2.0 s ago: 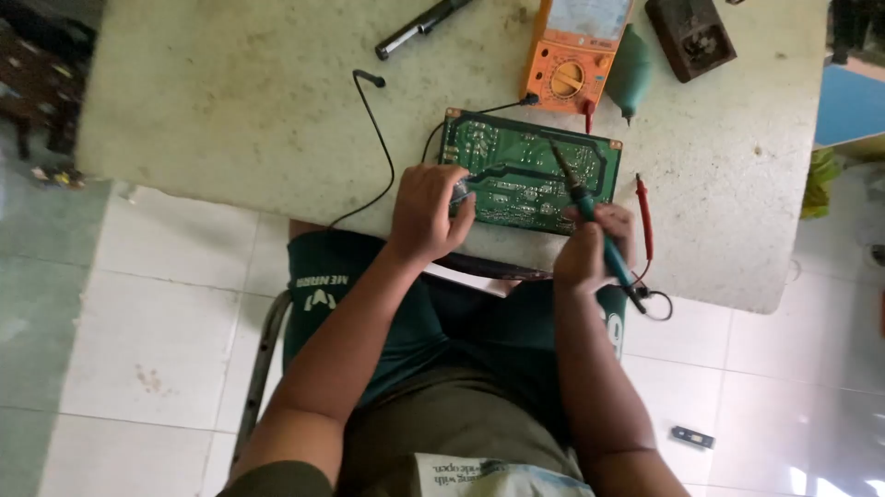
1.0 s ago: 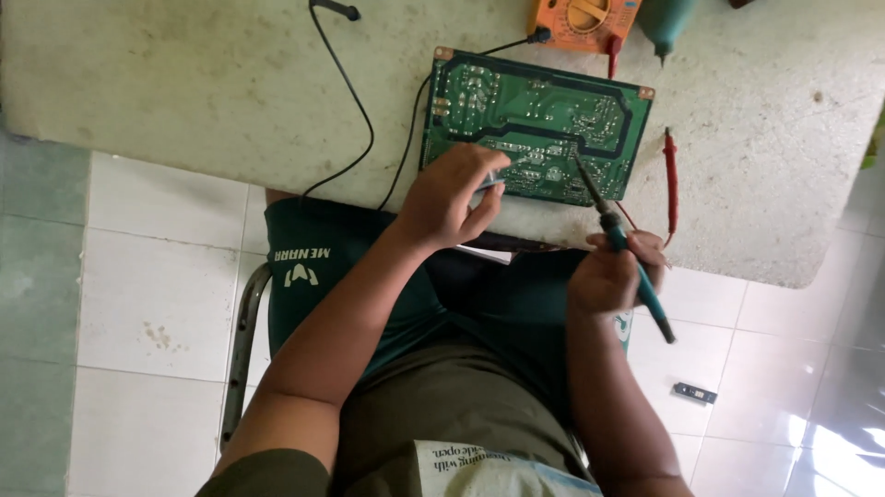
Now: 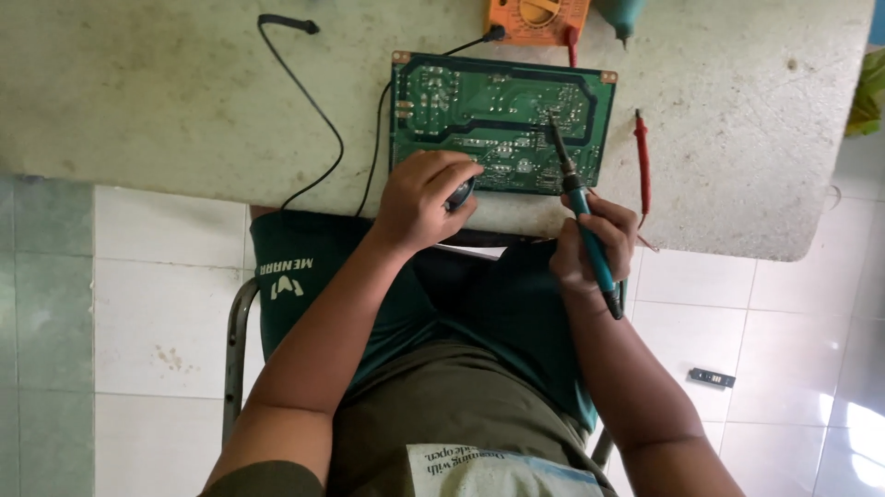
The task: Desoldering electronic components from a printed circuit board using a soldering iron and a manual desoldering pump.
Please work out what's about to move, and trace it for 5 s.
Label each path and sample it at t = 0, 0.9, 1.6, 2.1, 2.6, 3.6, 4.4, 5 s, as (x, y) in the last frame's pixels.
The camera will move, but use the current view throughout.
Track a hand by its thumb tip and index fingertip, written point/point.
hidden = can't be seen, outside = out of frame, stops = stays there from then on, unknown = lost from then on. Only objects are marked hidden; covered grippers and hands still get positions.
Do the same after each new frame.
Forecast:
teal soldering iron: (584, 213) (573, 226) stops
right hand: (570, 213)/(582, 217) (566, 231)/(572, 221) stops

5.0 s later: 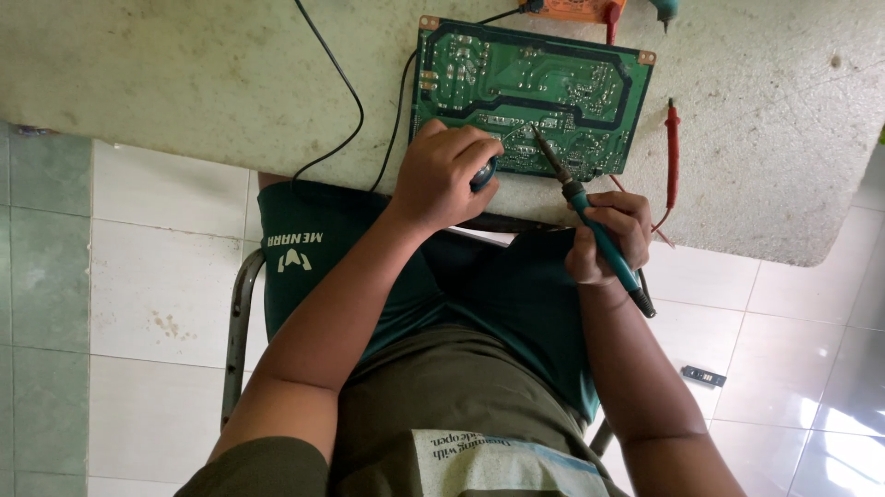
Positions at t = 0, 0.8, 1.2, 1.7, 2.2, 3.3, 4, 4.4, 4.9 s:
teal soldering iron: (590, 217) (632, 210) (619, 210) (614, 216) (610, 217) (607, 217) (606, 217) (611, 218) (616, 217)
left hand: (493, 166)/(503, 149) (507, 165)/(523, 150) (508, 167)/(526, 151) (505, 163)/(522, 149) (506, 164)/(521, 149) (506, 165)/(523, 149) (505, 164)/(522, 148) (507, 162)/(524, 148) (502, 165)/(517, 156)
right hand: (584, 225)/(588, 211) (634, 233)/(636, 208) (623, 231)/(622, 206) (611, 235)/(609, 210) (609, 237)/(606, 210) (609, 234)/(608, 210) (610, 232)/(609, 208) (610, 235)/(609, 211) (620, 231)/(618, 208)

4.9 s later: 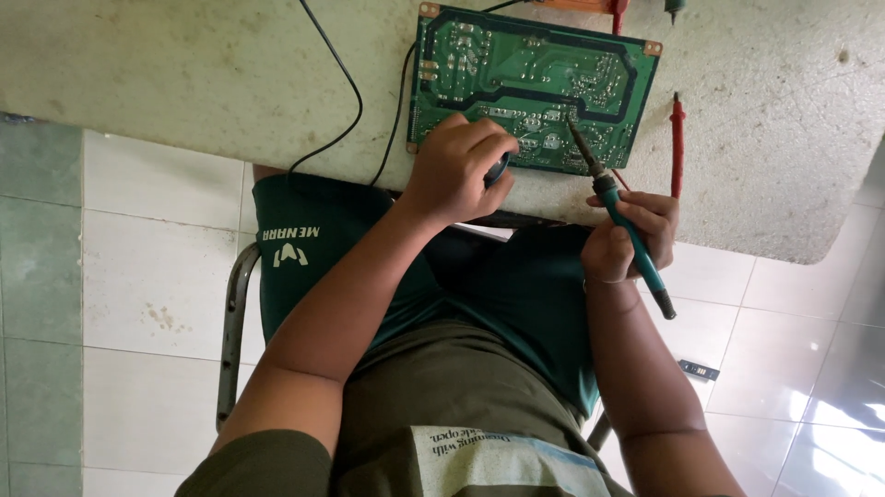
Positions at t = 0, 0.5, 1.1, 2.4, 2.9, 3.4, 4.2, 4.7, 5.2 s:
teal soldering iron: (618, 213) (617, 212) (615, 212) (597, 215) (597, 216) (596, 216) (597, 216) (628, 201) (621, 206)
small dark spool of solder wire: (496, 167) (488, 166) (489, 164) (487, 161) (488, 162) (487, 163) (489, 162) (488, 172) (485, 183)
left hand: (503, 159)/(519, 149) (494, 159)/(509, 151) (495, 155)/(508, 149) (495, 151)/(507, 145) (498, 151)/(507, 146) (497, 152)/(508, 146) (498, 154)/(509, 147) (497, 162)/(511, 157) (490, 173)/(503, 169)
right hand: (621, 228)/(620, 204) (621, 227)/(618, 206) (616, 227)/(613, 205) (597, 229)/(593, 206) (596, 230)/(594, 206) (599, 227)/(595, 206) (596, 227)/(594, 206) (639, 219)/(639, 204) (614, 207)/(633, 208)

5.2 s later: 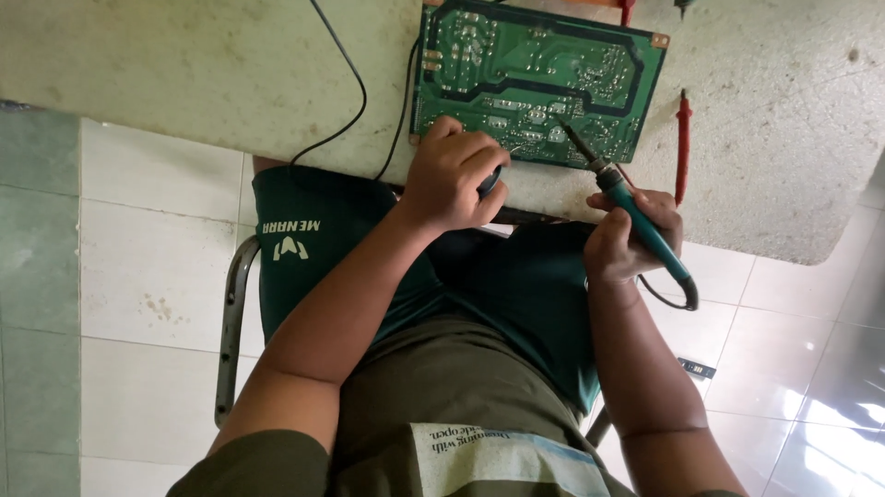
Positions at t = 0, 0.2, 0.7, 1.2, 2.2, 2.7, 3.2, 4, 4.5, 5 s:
teal soldering iron: (626, 204) (627, 207) (626, 222) (621, 221) (618, 221) (619, 220) (620, 219) (621, 220) (619, 220) (626, 224)
small dark spool of solder wire: (489, 179) (489, 180) (490, 176) (489, 175) (489, 174) (489, 174) (489, 173) (490, 173) (490, 173) (469, 165)
right hand: (620, 205)/(638, 207) (627, 205)/(638, 211) (631, 217)/(634, 220) (621, 216)/(628, 221) (618, 218)/(625, 222) (618, 216)/(626, 219) (618, 213)/(626, 216) (619, 213)/(627, 216) (616, 214)/(624, 218) (629, 223)/(633, 221)

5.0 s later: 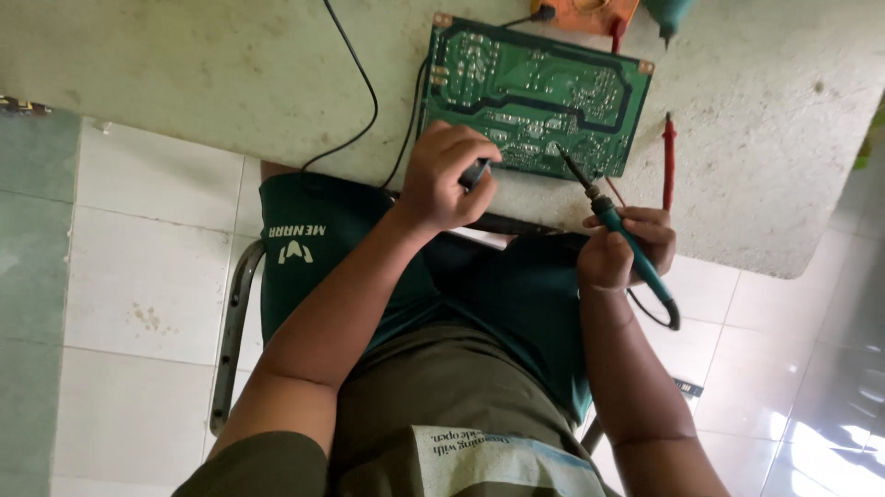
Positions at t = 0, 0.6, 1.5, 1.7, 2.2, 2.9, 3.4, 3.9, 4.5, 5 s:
teal soldering iron: (618, 232) (587, 183) (554, 202) (544, 198) (546, 201) (541, 209) (537, 213) stops
small dark spool of solder wire: (473, 173) (423, 161) (401, 162) (393, 161) (394, 154) stops
left hand: (483, 168)/(502, 164) (431, 155)/(454, 144) (424, 146)/(428, 149) (418, 145)/(410, 154) (413, 135)/(417, 132) (416, 130)/(423, 126) stops
right hand: (621, 231)/(625, 230) (594, 191)/(594, 169) (550, 194)/(561, 181) (535, 191)/(550, 169) (542, 198)/(550, 184) (539, 211)/(545, 198) (533, 207)/(537, 204) (528, 207)/(533, 204) stops

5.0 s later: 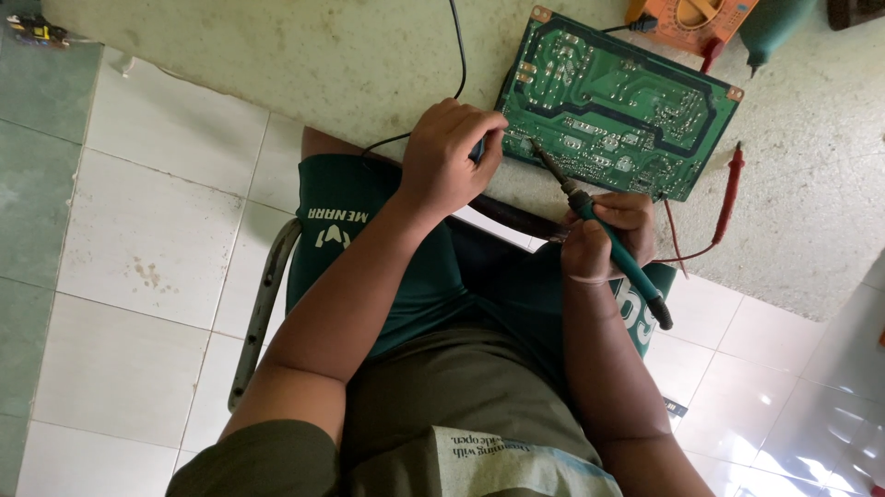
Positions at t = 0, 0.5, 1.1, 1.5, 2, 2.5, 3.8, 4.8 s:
teal soldering iron: (599, 228) (598, 227) (597, 228) (601, 230) (586, 224) (582, 223) (583, 222) (624, 191)
small dark spool of solder wire: (477, 148) (477, 147) (476, 147) (466, 145) (464, 142) (465, 142) (465, 142) (489, 102)
left hand: (499, 126)/(507, 125) (498, 127)/(507, 124) (495, 128)/(506, 127) (479, 128)/(489, 128) (476, 124)/(485, 126) (477, 123)/(487, 127) (478, 124)/(488, 128) (508, 87)/(513, 92)
right hand: (592, 219)/(594, 217) (592, 220)/(594, 217) (591, 220)/(592, 219) (598, 222)/(601, 221) (578, 217)/(582, 217) (572, 215)/(574, 212) (573, 212)/(579, 210) (623, 185)/(623, 177)

